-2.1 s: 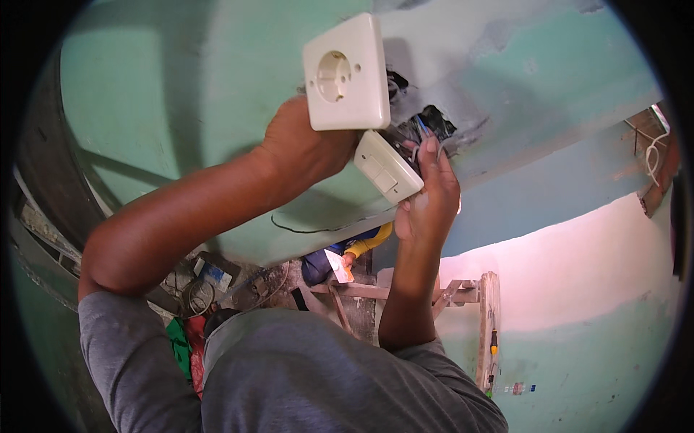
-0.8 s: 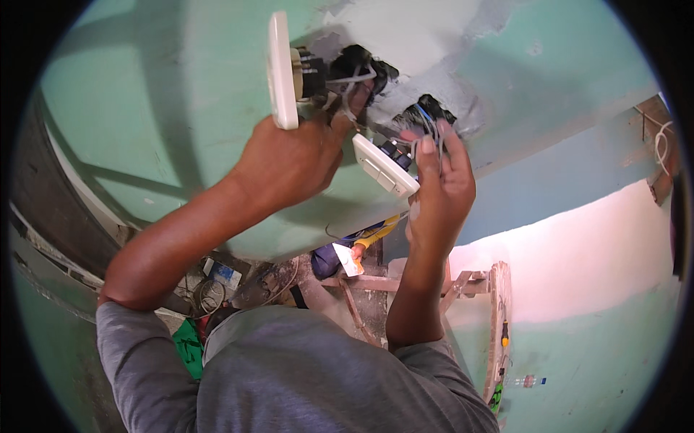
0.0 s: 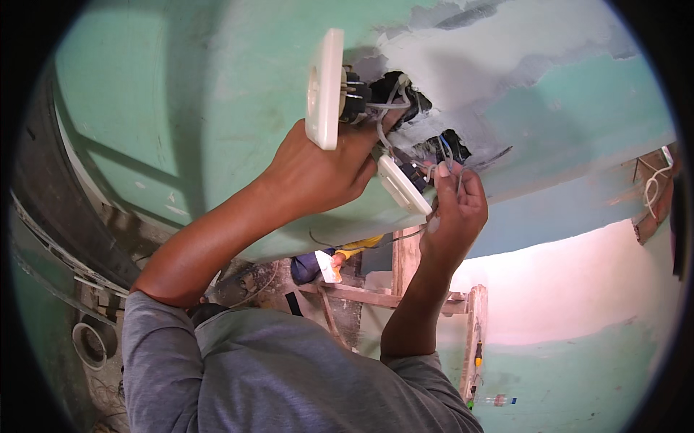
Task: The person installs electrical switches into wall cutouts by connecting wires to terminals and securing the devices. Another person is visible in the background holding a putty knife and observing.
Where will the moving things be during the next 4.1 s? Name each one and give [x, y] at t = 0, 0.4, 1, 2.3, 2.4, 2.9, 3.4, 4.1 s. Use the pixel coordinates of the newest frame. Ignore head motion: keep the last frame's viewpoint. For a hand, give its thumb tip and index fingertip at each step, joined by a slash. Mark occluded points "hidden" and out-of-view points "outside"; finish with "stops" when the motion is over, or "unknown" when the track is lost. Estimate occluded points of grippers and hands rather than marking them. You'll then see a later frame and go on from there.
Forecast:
loose piece of gray wire: [363, 246] [393, 242] [456, 183] [413, 230] [409, 243] [383, 267] [408, 268] [394, 275]
cream power socket: [330, 90] [349, 97] [326, 94] stops
left hand: [366, 157]/[399, 103] [352, 163]/[372, 135] [394, 220]/[391, 130] [395, 246]/[389, 204] [401, 258]/[401, 230] [376, 260]/[367, 250] [407, 262]/[400, 250] [403, 247]/[400, 220]
right hand: [442, 167]/[444, 168] [440, 171]/[443, 169] [437, 170]/[443, 158] [422, 234]/[422, 232] [411, 247]/[416, 243] [380, 279]/[388, 270] [401, 280]/[406, 258] [392, 288]/[375, 262]

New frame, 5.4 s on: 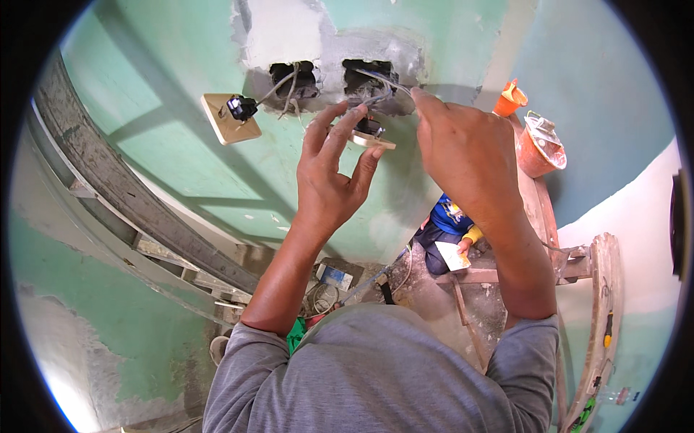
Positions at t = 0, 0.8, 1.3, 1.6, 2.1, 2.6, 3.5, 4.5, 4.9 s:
cream light switch: [369, 135] [372, 135] [373, 137] [374, 139] [395, 140] [403, 147] [378, 132] [388, 129] [389, 132]
loose piece of gray wire: [403, 90] [401, 89] [385, 79] [396, 95] [401, 95] [428, 149] [436, 162] [448, 165] [440, 157]
left hand: [380, 148]/[363, 106] [380, 148]/[367, 106] [381, 151]/[366, 108] [389, 155]/[372, 108] [395, 158]/[377, 110] [393, 160]/[369, 92] [364, 143]/[369, 79] [369, 142]/[351, 100] [373, 141]/[356, 100]
right hand: [431, 121]/[429, 112] [422, 126]/[425, 109] [402, 113]/[395, 84] [397, 99]/[393, 83] [400, 88]/[401, 80] [404, 85]/[403, 83] [397, 80]/[400, 78] [404, 79]/[405, 88] [396, 81]/[398, 85]

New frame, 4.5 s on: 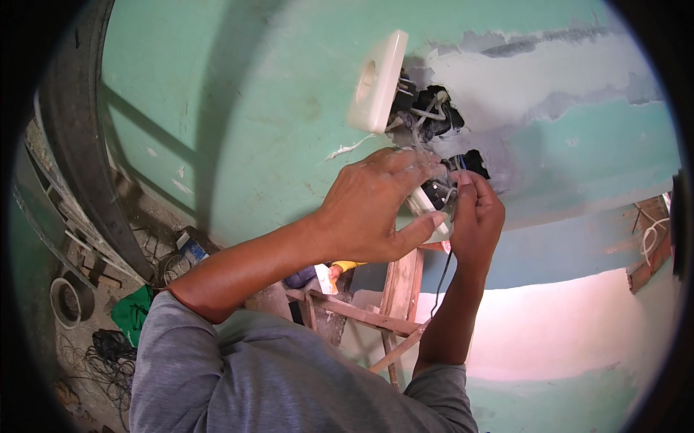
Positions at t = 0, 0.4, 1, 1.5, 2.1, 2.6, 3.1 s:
cream light switch: [429, 205] [425, 205] [418, 202] [420, 206] [417, 202] [413, 200] [415, 208]
loose piece of gray wire: [449, 258] [449, 251] [442, 247] [439, 248] [438, 258] [435, 252] [462, 259]
left hand: [428, 217]/[437, 168] [429, 216]/[439, 171] [416, 205]/[423, 162] [426, 211]/[437, 170] [413, 150]/[416, 117] [419, 197]/[408, 152] [423, 222]/[411, 183]

